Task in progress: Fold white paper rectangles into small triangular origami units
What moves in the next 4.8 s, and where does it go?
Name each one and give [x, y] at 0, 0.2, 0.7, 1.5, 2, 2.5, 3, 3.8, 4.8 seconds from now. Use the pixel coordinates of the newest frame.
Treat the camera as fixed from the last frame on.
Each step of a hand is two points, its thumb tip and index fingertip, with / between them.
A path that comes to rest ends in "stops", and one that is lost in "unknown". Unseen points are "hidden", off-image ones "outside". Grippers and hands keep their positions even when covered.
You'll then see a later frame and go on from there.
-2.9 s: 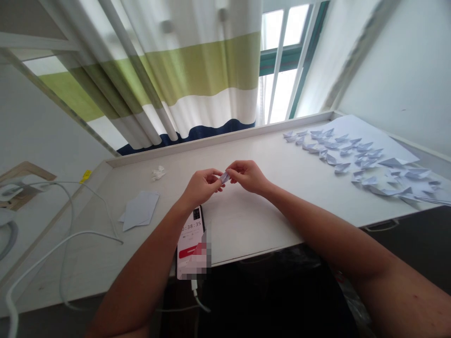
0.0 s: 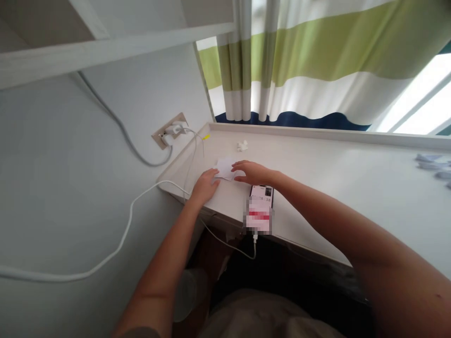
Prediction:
white paper sheet: [225, 168] [225, 168] [227, 168] [231, 167] [252, 168] stops
left hand: [217, 180]/[221, 172] [219, 179]/[222, 175] [218, 175]/[221, 177] [226, 168]/[228, 169] [247, 161]/[247, 163] [246, 163]/[246, 165] stops
right hand: [235, 178]/[230, 173] [228, 180]/[226, 175] [228, 178]/[227, 175] [237, 173]/[231, 160] [257, 185]/[255, 166] [257, 185]/[254, 167] [260, 182]/[256, 170] [258, 186]/[256, 174] [256, 186]/[255, 173]

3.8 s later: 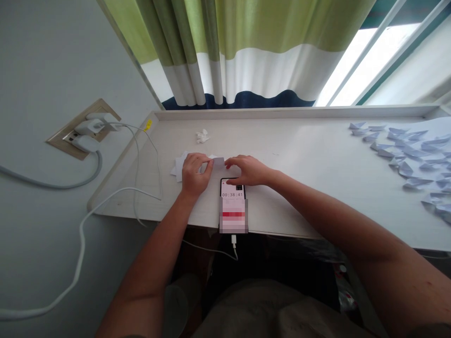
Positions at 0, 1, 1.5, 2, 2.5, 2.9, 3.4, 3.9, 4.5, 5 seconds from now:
white paper sheet: [217, 163] [217, 163] [218, 160] [253, 141] [275, 145] [272, 145] [274, 148] [274, 151] [276, 156] [277, 156]
left hand: [210, 160]/[211, 164] [210, 160]/[210, 165] [211, 160]/[211, 163] [253, 138]/[240, 135] [276, 148]/[272, 123] [276, 151]/[275, 140] [275, 149]/[277, 143] [284, 149]/[275, 142] [282, 151]/[274, 158] [284, 152]/[276, 160]
right hand: [227, 182]/[222, 169] [225, 183]/[221, 168] [229, 168]/[223, 162] [266, 145]/[265, 149] [292, 142]/[292, 141] [287, 148]/[282, 143] [285, 145]/[283, 146] [290, 144]/[284, 150] [290, 145]/[285, 153] [296, 140]/[287, 151]

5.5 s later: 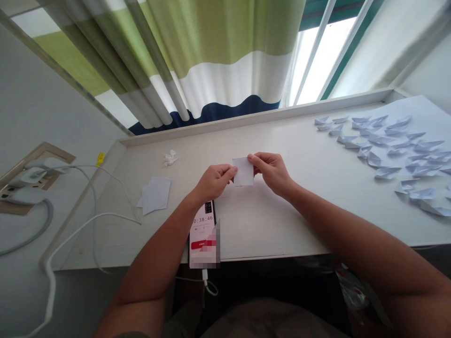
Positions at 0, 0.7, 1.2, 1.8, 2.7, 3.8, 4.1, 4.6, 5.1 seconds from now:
white paper sheet: [243, 171] [237, 164] [239, 169] [240, 173] [239, 174] [238, 175] [239, 179] [232, 174] [240, 173]
left hand: [240, 168]/[232, 183] [237, 162]/[233, 172] [240, 168]/[235, 170] [232, 165]/[235, 168] [240, 173]/[237, 173] [241, 170]/[235, 174] [244, 173]/[241, 178] [237, 168]/[233, 170] [243, 172]/[240, 172]
right hand: [247, 155]/[247, 168] [239, 163]/[248, 183] [243, 163]/[242, 171] [244, 165]/[241, 169] [239, 167]/[242, 175] [239, 166]/[242, 180] [239, 170]/[249, 185] [238, 181]/[232, 171] [235, 179]/[237, 169]

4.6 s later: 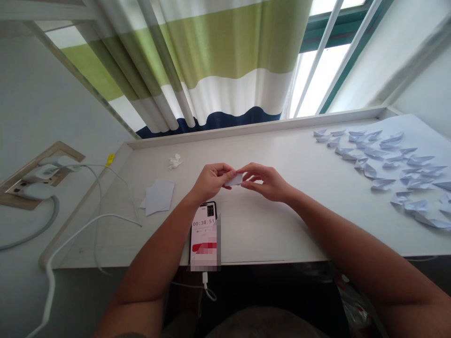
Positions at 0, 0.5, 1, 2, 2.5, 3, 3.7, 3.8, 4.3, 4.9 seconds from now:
white paper sheet: [236, 178] [243, 178] [244, 181] [243, 177] [243, 180] [245, 182] [245, 183] [245, 183] [246, 172] [240, 173]
left hand: [241, 172]/[236, 175] [246, 177]/[243, 177] [250, 179]/[247, 185] [248, 173]/[245, 176] [247, 176]/[248, 181] [250, 178]/[249, 182] [249, 178]/[247, 185] [251, 179]/[247, 183] [244, 178]/[237, 171] [243, 175]/[243, 170]
right hand: [241, 185]/[236, 175] [238, 183]/[240, 173] [237, 186]/[242, 181] [243, 172]/[243, 174] [244, 174]/[246, 177] [245, 173]/[249, 179] [242, 175]/[246, 180] [241, 174]/[246, 180] [245, 165]/[250, 171] [241, 174]/[241, 176]

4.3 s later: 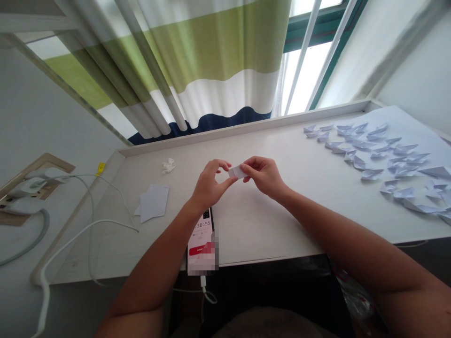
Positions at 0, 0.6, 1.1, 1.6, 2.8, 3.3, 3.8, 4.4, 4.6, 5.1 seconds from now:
white paper sheet: [237, 172] [232, 173] [232, 179] [233, 178] [236, 173] [235, 175] [233, 177] [230, 180] stops
left hand: [237, 178]/[229, 172] [235, 175]/[235, 170] [236, 173]/[232, 172] [237, 177]/[233, 175] [239, 177]/[240, 173] [239, 180]/[237, 170] [236, 176]/[235, 170] [232, 169]/[229, 176] [233, 171]/[231, 176] [234, 173]/[232, 176]
right hand: [235, 166]/[242, 171] [232, 174]/[233, 176] [234, 175]/[235, 174] [233, 174]/[236, 178] [230, 175]/[238, 178] [233, 173]/[240, 176] [234, 173]/[234, 173] [233, 190]/[227, 182] [232, 189]/[229, 184] [231, 184]/[231, 183]

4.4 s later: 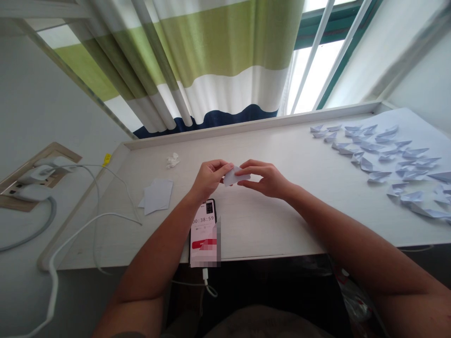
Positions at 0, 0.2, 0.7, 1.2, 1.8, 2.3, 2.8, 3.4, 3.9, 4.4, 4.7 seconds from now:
white paper sheet: [236, 176] [236, 176] [236, 176] [239, 175] [235, 169] [241, 167] [238, 166] [233, 172] [238, 166] stops
left hand: [239, 165]/[235, 171] [239, 167]/[236, 172] [240, 168]/[238, 172] [245, 178]/[242, 170] [243, 173]/[237, 162] [240, 172]/[242, 171] [238, 164]/[236, 164] [236, 168]/[232, 165] [240, 171]/[235, 166] [242, 174]/[232, 163] [241, 169]/[231, 167]
right hand: [238, 186]/[233, 178] [238, 185]/[234, 179] [237, 180]/[236, 179] [237, 171]/[245, 174] [240, 171]/[244, 165] [238, 172]/[245, 162] [242, 165]/[240, 165] [241, 172]/[238, 173] [244, 164]/[246, 161] [242, 167]/[243, 163] [243, 166]/[244, 165]

